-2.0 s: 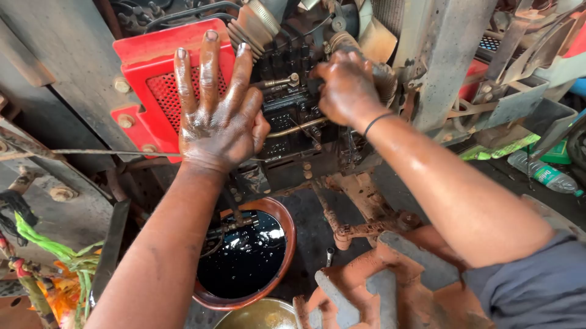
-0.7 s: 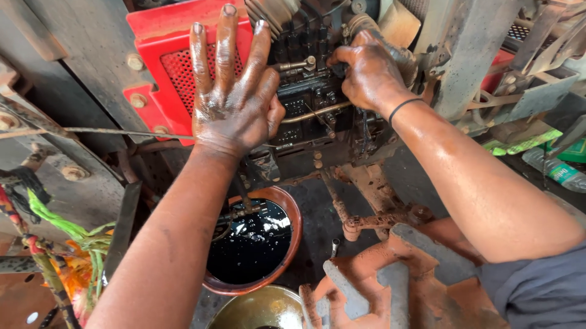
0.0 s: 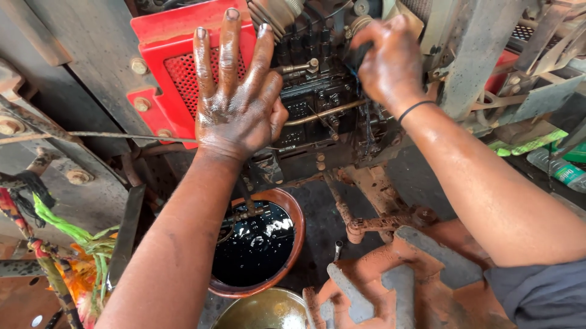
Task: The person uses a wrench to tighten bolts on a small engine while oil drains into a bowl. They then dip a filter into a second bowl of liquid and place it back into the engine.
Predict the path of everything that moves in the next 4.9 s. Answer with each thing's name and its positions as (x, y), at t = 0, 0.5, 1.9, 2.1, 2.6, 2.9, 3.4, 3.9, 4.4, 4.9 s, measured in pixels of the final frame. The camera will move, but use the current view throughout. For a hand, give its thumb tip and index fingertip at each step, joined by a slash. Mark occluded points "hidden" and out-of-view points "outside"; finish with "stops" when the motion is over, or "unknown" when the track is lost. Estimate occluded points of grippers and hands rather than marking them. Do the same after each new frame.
dark oily rag: (354, 59) (336, 68) (341, 71) (343, 72) (347, 72) (357, 78) (435, 37) (403, 131) (400, 133) (365, 216)
right hand: (380, 57)/(363, 47) (357, 70)/(341, 57) (363, 75)/(348, 68) (339, 75)/(335, 75) (339, 69)/(345, 62) (360, 90)/(348, 58) (453, 13)/(452, 10) (384, 144)/(406, 132) (391, 134)/(397, 131) (351, 237)/(358, 223)

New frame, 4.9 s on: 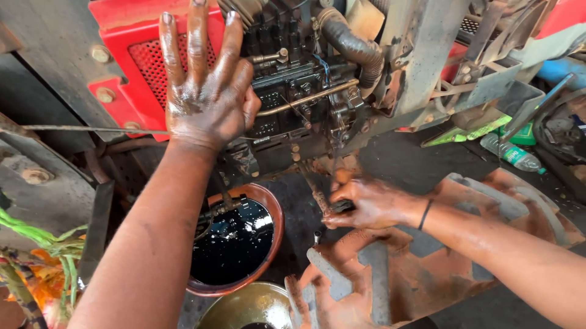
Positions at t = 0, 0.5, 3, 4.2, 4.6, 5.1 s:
dark oily rag: (341, 203) (349, 173) outside (307, 47) (318, 47) (324, 19)
right hand: (328, 223)/(335, 210) (328, 181)/(345, 159) outside (319, 57)/(318, 45) (329, 52)/(327, 40) (343, 34)/(334, 21)

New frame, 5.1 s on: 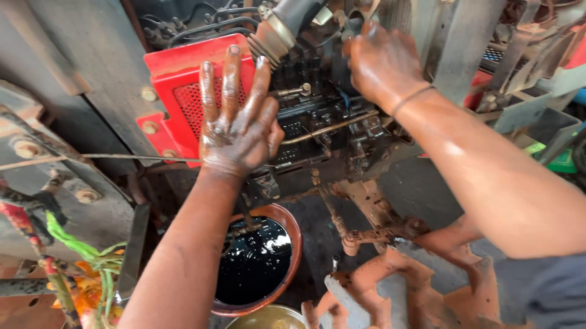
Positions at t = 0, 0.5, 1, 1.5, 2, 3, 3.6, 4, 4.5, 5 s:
dark oily rag: (342, 66) (358, 73) (316, 72) (344, 51) (319, 91) (322, 75) (294, 78) (285, 95) (291, 94) (313, 84)
left hand: (275, 126)/(262, 112) (274, 125)/(262, 108) (276, 128)/(265, 110) (272, 123)/(260, 110) (273, 127)/(262, 109) (271, 122)/(263, 101) (271, 132)/(268, 74) stops
right hand: (358, 79)/(351, 67) (366, 72)/(362, 63) (324, 91)/(317, 67) (355, 59)/(351, 39) (327, 83)/(329, 77) (335, 83)/(332, 66) (300, 80)/(312, 71) (290, 103)/(276, 87) (315, 70)/(306, 55) (308, 84)/(314, 64)

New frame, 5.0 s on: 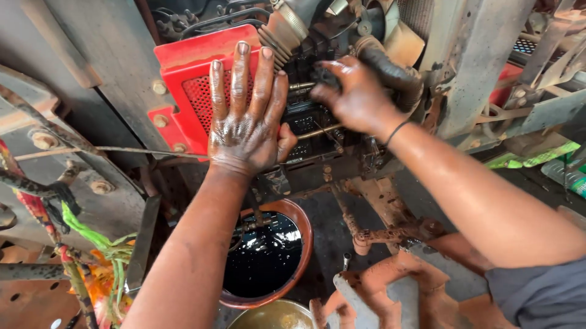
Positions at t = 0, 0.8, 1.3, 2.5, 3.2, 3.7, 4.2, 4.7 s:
dark oily rag: (325, 79) (299, 115) (298, 117) (304, 116) (363, 54) (345, 85) (314, 153) (330, 175)
right hand: (320, 79)/(326, 58) (315, 112)/(302, 113) (313, 115)/(296, 101) (308, 125)/(321, 104) (358, 67)/(368, 58) (352, 78)/(355, 69) (304, 177)/(312, 147) (301, 191)/(322, 170)

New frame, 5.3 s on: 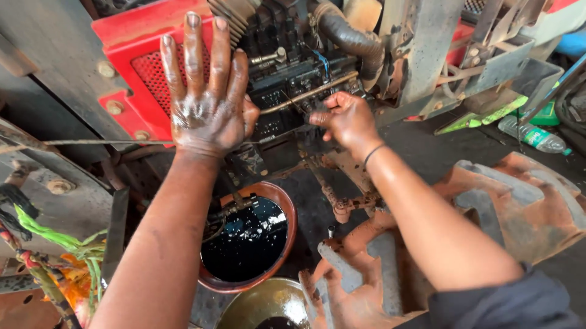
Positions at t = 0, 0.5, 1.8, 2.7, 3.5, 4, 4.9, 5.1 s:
dark oily rag: (317, 133) (340, 114) (347, 106) (323, 102) (339, 104) (329, 93) (334, 77) (336, 72)
left hand: (238, 101)/(233, 61) (240, 101)/(233, 61) (246, 99)/(237, 62) (240, 97)/(235, 67) (238, 95)/(234, 65) (240, 103)/(235, 68) (241, 100)/(236, 69) (246, 105)/(238, 72)
right hand: (314, 114)/(324, 108) (328, 103)/(336, 95) (347, 94)/(350, 88) (326, 120)/(323, 88) (338, 92)/(347, 85) (333, 102)/(339, 88) (350, 89)/(358, 76) (349, 87)/(356, 63)

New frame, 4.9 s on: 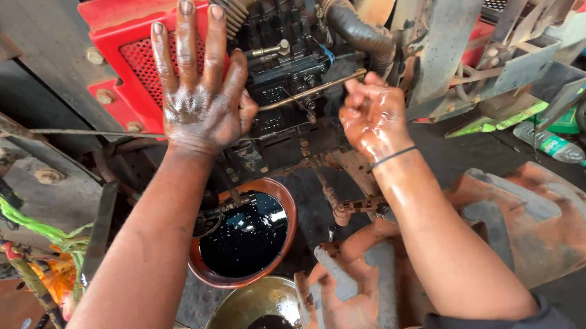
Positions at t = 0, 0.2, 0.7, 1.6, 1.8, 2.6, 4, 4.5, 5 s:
dark oily rag: (339, 75) (341, 70) (338, 76) (350, 91) (346, 115) (332, 93) (330, 165) hidden hidden
left hand: (235, 95)/(232, 61) (241, 100)/(234, 64) (237, 95)/(231, 65) (231, 98)/(228, 71) (229, 98)/(225, 71) (228, 99)/(224, 74) (230, 98)/(226, 73) (233, 89)/(227, 69) (237, 93)/(224, 76)
right hand: (354, 88)/(364, 75) (354, 86)/(362, 61) (334, 111)/(354, 62) (335, 98)/(370, 66) (362, 89)/(379, 78) (328, 113)/(333, 99) (319, 167)/(337, 173) (337, 183)/(344, 183) (328, 275)/(360, 253)

